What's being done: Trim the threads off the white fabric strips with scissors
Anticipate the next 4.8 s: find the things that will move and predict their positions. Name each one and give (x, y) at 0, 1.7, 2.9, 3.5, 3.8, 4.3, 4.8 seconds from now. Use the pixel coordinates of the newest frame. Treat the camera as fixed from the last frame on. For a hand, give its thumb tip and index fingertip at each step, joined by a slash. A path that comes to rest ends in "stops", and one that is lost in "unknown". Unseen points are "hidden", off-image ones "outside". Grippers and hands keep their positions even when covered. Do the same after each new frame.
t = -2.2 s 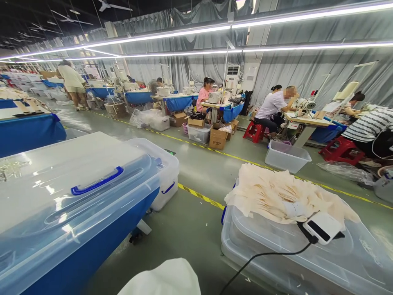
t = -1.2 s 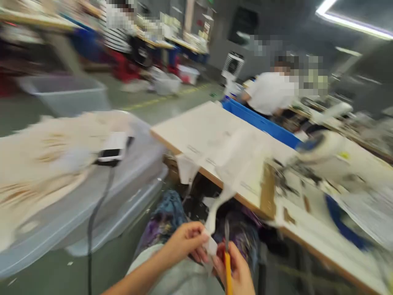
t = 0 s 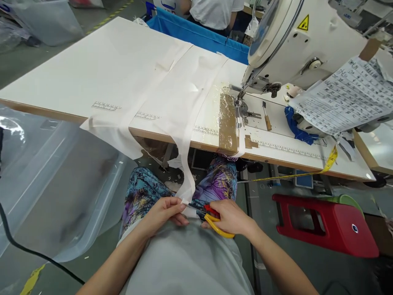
yellow and red scissors: (212, 220) (259, 232) (212, 215) (204, 213) (204, 212) (202, 211) (198, 212)
white fabric strip: (182, 143) (206, 198) (183, 199) (185, 199) (186, 203) (184, 198) (186, 196)
white fabric strip: (206, 82) (198, 74) (170, 136) (181, 137) (181, 135) (182, 136) (182, 133)
left hand: (190, 205)/(184, 213) (210, 90)/(203, 96) (170, 198)/(171, 203) (175, 201)/(175, 208) (177, 202)/(176, 208) (177, 203)/(175, 209) (176, 201)/(177, 206)
right hand: (201, 226)/(217, 218) (244, 221)/(245, 222) (202, 221)/(207, 221) (193, 221)/(207, 214) (192, 221)/(208, 213) (192, 220)/(208, 212) (188, 218)/(205, 212)

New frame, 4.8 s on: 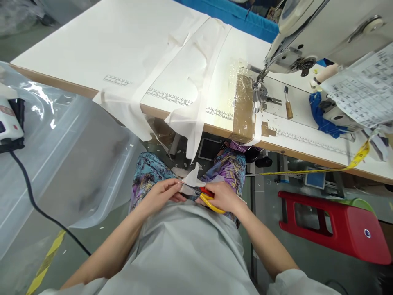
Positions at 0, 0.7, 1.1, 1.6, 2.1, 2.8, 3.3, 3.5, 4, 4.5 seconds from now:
yellow and red scissors: (204, 197) (218, 218) (213, 201) (217, 199) (213, 199) (207, 201) (208, 200) (205, 195) (223, 196) (312, 227)
white fabric strip: (193, 180) (213, 178) (213, 178) (213, 178) (213, 178) (213, 178) (213, 178) (213, 178) hidden hidden
white fabric strip: (193, 115) (170, 108) (152, 113) (156, 117) (152, 115) (152, 114) (154, 115) (156, 121) (184, 167) (243, 191)
white fabric strip: hidden hidden hidden hidden hidden hidden hidden hidden (183, 61) (184, 106)
left hand: (184, 184)/(184, 189) (169, 159)/(171, 162) (191, 182)/(188, 177) (198, 182)/(195, 188) (190, 181)/(187, 190) (190, 185)/(186, 195) (193, 186)/(190, 194) (196, 184)/(197, 188) (170, 83)/(172, 84) (164, 110)/(166, 120)
right hand: (194, 201)/(211, 198) (203, 211)/(215, 213) (200, 202)/(212, 203) (206, 205)/(219, 203) (201, 204)/(217, 198) (197, 205)/(212, 199) (198, 201)/(213, 200) (196, 197)/(204, 195) (215, 186)/(219, 189) (293, 216)/(289, 217)

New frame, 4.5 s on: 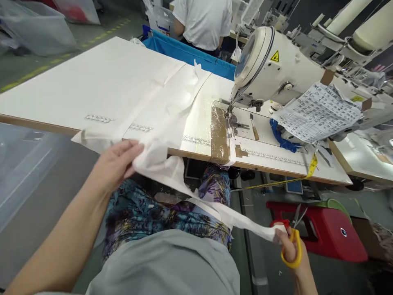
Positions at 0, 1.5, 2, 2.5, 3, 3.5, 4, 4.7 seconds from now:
yellow and red scissors: (292, 236) (193, 218) (192, 218) (196, 226) (201, 220) (199, 219) (196, 219) (192, 220)
white fabric strip: (224, 213) (158, 214) (164, 205) (197, 212) stops
white fabric strip: (166, 135) (182, 144) (182, 139) (178, 149) (166, 155) (169, 153) stops
left hand: (146, 145)/(148, 151) (166, 210)/(165, 221) (163, 206)/(164, 203) (168, 176)/(169, 181) (167, 213)/(174, 208) (174, 206)/(173, 215) (168, 207)/(166, 219) (169, 212)/(164, 223)
right hand: (275, 228)/(274, 230) (184, 228)/(201, 216) (184, 225)/(199, 216) (184, 233)/(198, 229) (186, 225)/(201, 222) (187, 227)/(201, 221) (182, 230)/(200, 220) (181, 230)/(199, 220)

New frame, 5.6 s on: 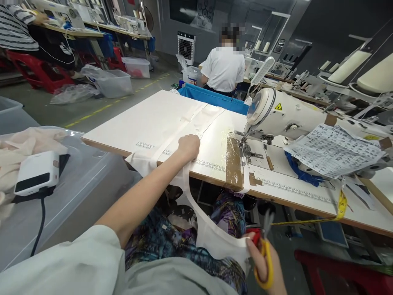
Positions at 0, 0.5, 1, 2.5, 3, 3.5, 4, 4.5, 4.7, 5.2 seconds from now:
yellow and red scissors: (263, 247) (298, 288) (213, 248) (212, 252) (230, 257) (223, 250) (216, 261) (212, 252) (211, 254) (210, 256)
white fabric strip: (209, 229) (229, 246) (203, 233) (221, 232) stops
white fabric strip: (203, 131) (202, 159) (204, 167) (206, 162) (194, 165) (171, 174) (167, 181) stops
left hand: (200, 145)/(198, 143) (181, 206)/(180, 214) (185, 226)/(182, 235) (184, 198)/(185, 193) (160, 207)/(160, 206) (189, 231)/(185, 238) (190, 233)/(189, 243) (189, 229)/(186, 240) stops
right hand: (246, 238)/(245, 240) (283, 283)/(290, 285) (199, 254)/(214, 253) (199, 252)/(215, 255) (217, 252)/(226, 258) (210, 248)/(221, 253) (201, 264)/(215, 264) (199, 259)/(213, 261) (198, 261)/(214, 260) (196, 261)/(216, 257)

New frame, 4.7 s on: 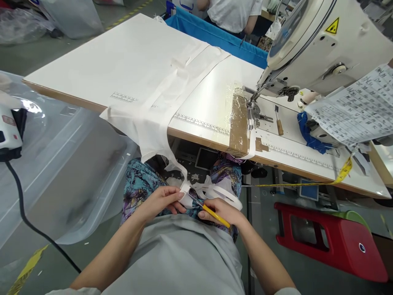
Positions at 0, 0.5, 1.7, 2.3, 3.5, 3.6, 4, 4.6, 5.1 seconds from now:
yellow and red scissors: (209, 211) (208, 212) (200, 237) (182, 250) (177, 248) (177, 247) (180, 234) (311, 236) (270, 244)
white fabric strip: (160, 143) (159, 144) (187, 186) (180, 188) (173, 185) (173, 184) (170, 177) (238, 204) (205, 198)
white fabric strip: hidden hidden hidden hidden hidden hidden (184, 76) (187, 99) (188, 125)
left hand: (188, 193)/(185, 201) (187, 193)/(184, 201) (186, 171)/(183, 165) (181, 173)/(180, 164) (174, 153)/(180, 142) (174, 154)/(180, 142) (171, 126)/(169, 121) (170, 118)/(170, 123) (179, 179)/(179, 179)
right hand: (197, 217)/(212, 215) (194, 216)/(213, 213) (199, 240)/(198, 236) (187, 249)/(185, 247) (182, 258)/(186, 248) (182, 257)/(185, 248) (181, 249)/(189, 240) (288, 225)/(288, 223) (262, 235)/(268, 240)

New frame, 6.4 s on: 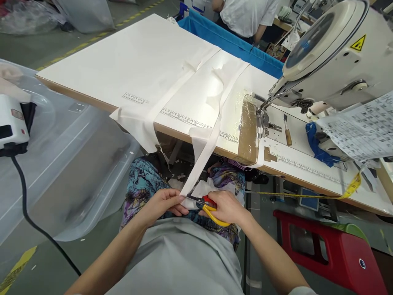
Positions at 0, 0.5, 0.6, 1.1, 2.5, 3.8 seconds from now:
yellow and red scissors: (208, 206) (206, 206) (207, 208) (218, 227) (215, 214) (216, 208)
white fabric strip: (200, 194) (202, 197) (208, 193) (227, 199) stops
white fabric strip: (208, 139) (208, 140) (206, 141) (208, 138) (181, 142) (177, 136)
left hand: (189, 196)/(185, 203) (188, 198)/(184, 205) (185, 193)/(185, 192) (193, 160)/(192, 163) (196, 196)/(192, 206) (204, 167)/(199, 165)
right hand: (199, 213)/(214, 208) (197, 213)/(213, 207) (199, 214)/(215, 209) (202, 226)/(220, 225) (204, 221)/(219, 218) (205, 205)/(212, 207)

